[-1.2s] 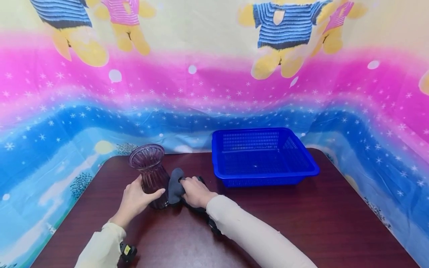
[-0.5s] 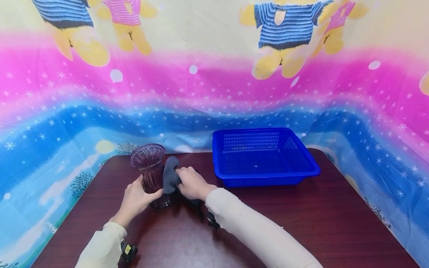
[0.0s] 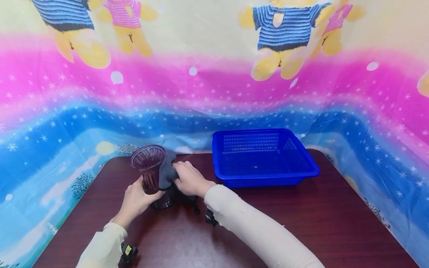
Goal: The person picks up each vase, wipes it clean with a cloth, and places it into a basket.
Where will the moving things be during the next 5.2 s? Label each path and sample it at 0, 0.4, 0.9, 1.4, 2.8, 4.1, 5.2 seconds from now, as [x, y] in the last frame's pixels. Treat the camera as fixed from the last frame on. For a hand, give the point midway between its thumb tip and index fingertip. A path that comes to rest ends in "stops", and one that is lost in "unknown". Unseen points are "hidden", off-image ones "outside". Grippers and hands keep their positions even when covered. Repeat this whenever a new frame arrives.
dark gray cloth: [171, 174] [172, 176] [176, 182] [178, 187] [177, 183] [171, 175] [178, 187]
right hand: [175, 177] [176, 179] [180, 186] [182, 191] [180, 186] [175, 178] [183, 191]

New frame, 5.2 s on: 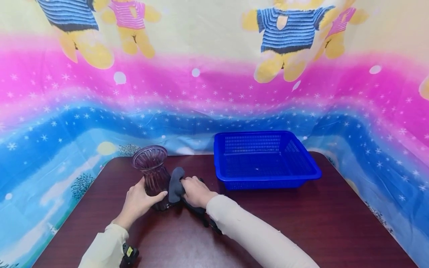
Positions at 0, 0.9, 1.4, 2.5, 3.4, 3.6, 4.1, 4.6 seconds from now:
dark gray cloth: [180, 188] [181, 191] [183, 192] [189, 196] [197, 201] [199, 203] [209, 206] [217, 208]
right hand: [184, 193] [186, 194] [186, 193] [193, 198] [201, 202] [203, 203] [213, 205] [221, 206]

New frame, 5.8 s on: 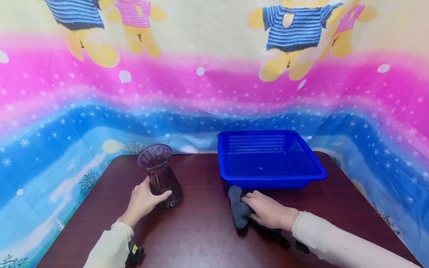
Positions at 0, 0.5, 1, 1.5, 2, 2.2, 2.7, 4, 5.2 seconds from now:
dark gray cloth: [244, 210] [246, 212] [251, 218] [253, 218] stops
right hand: [248, 209] [247, 213] [248, 221] [250, 220] [250, 216] [251, 213] [255, 201] [276, 179] [277, 179]

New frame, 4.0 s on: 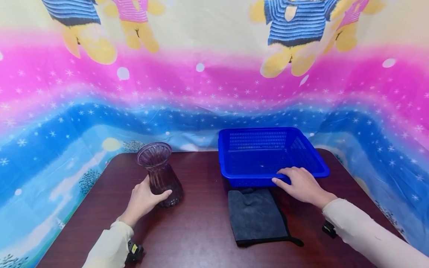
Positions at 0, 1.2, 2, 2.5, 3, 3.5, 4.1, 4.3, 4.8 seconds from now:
purple ribbed glass vase: [161, 175] [162, 175] [163, 167] [170, 157] [176, 150] [185, 143] [201, 138] [206, 136] [219, 132]
left hand: [165, 184] [165, 181] [169, 174] [176, 165] [181, 158] [190, 151] [203, 146] [207, 143] [217, 138]

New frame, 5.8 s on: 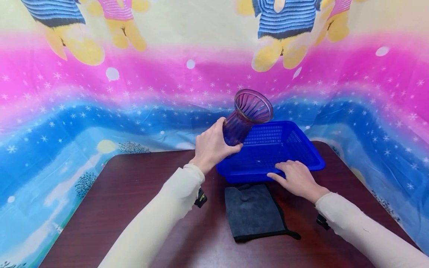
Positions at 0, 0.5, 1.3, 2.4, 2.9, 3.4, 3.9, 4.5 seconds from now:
purple ribbed glass vase: [242, 121] [255, 127] [260, 138] [261, 146] [259, 148] [259, 150] [259, 154] [259, 158]
left hand: [236, 133] [248, 137] [252, 146] [254, 151] [254, 154] [254, 157] [255, 162] [256, 162]

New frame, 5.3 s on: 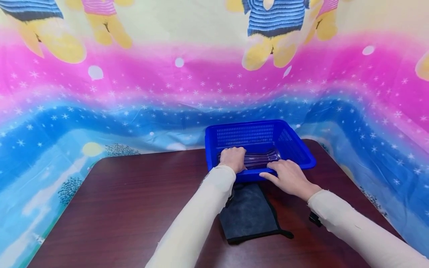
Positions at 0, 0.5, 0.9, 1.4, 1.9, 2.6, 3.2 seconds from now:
left hand: [249, 162] [248, 161] [248, 159] [247, 159] [247, 158] [241, 157] [234, 156]

